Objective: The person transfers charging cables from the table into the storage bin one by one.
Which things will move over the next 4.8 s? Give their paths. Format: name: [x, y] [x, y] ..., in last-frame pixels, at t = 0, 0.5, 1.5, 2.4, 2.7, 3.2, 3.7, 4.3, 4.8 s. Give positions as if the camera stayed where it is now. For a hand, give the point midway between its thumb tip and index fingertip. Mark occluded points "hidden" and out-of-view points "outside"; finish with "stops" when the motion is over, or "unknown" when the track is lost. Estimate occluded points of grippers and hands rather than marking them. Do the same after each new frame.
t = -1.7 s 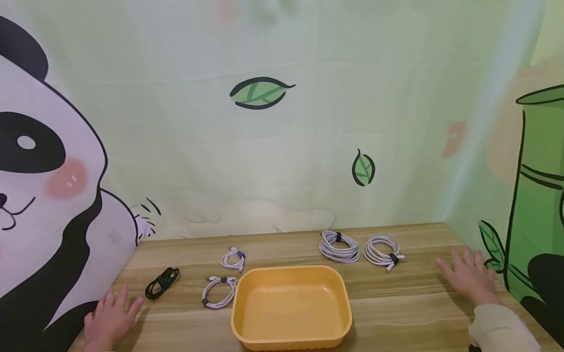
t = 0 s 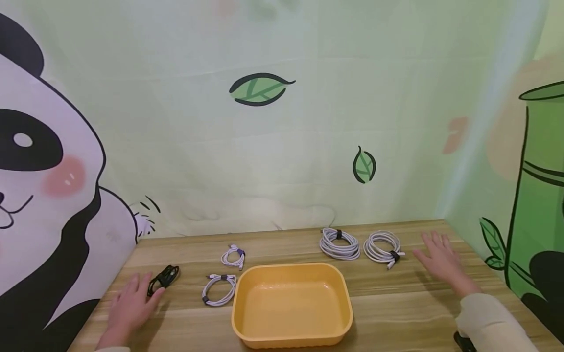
left hand: [164, 272] [171, 271] [182, 270] [188, 271] [190, 271] [192, 272] [195, 274] stops
right hand: [403, 235] [391, 234] [364, 238] [355, 243] [350, 247] [347, 254] [342, 264] [338, 273] [336, 275]

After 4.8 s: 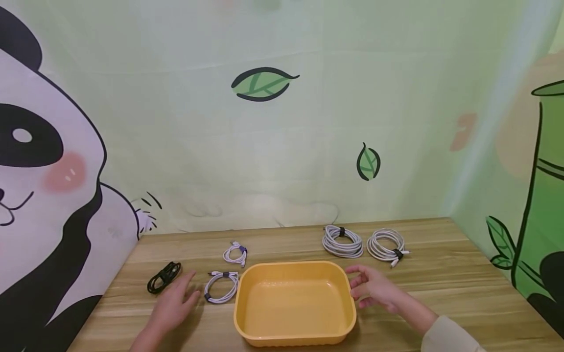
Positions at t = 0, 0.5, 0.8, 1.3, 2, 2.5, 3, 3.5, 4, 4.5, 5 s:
left hand: [201, 271] [204, 270] [205, 271] [208, 271] [213, 270] [212, 270] [212, 270] [213, 272] [214, 275] stops

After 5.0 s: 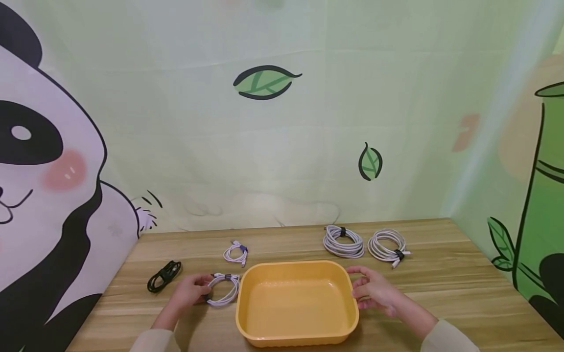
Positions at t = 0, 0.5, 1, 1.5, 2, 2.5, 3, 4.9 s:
white coiled cable with two dark straps: [223, 289] [220, 287] [220, 281] [222, 275] [227, 273] [236, 272] [246, 276] [268, 312]
left hand: [215, 276] [212, 275] [211, 270] [213, 264] [217, 260] [227, 258] [237, 259] [263, 285]

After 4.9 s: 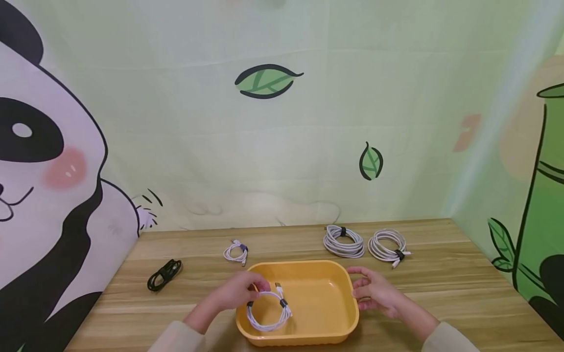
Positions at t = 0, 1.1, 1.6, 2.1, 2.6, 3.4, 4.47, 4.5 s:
left hand: [263, 285] [266, 290] [268, 292] [269, 293] [269, 295] [271, 294] [275, 278] [276, 277]

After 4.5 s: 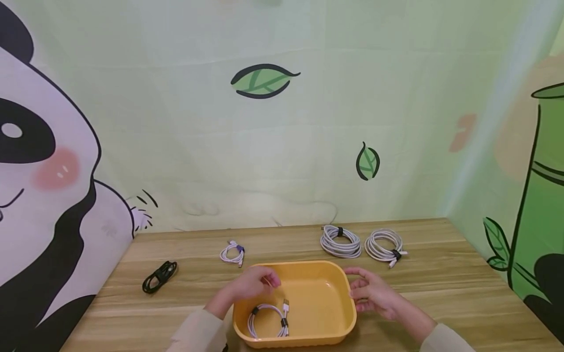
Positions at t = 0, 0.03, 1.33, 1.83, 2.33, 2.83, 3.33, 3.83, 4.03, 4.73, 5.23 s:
left hand: [272, 279] [273, 278] [259, 261] [244, 258] [230, 260] [216, 261] [206, 264] [194, 267] [188, 267] [171, 270] [165, 267]

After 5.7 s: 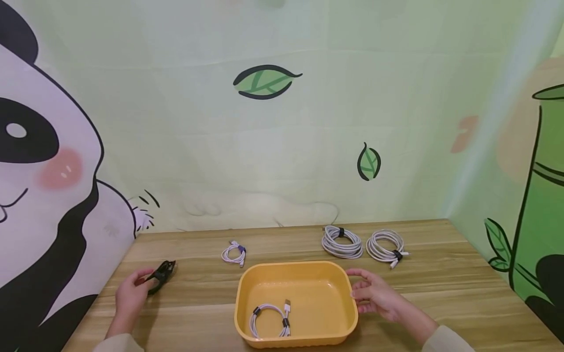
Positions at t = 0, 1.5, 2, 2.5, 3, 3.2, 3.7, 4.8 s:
black coiled cable: [159, 277] [164, 276] [167, 273] [172, 269] [178, 268] [182, 267] [193, 263] [210, 259]
left hand: [160, 268] [164, 272] [165, 269] [167, 266] [173, 263] [177, 261] [185, 257] [200, 254]

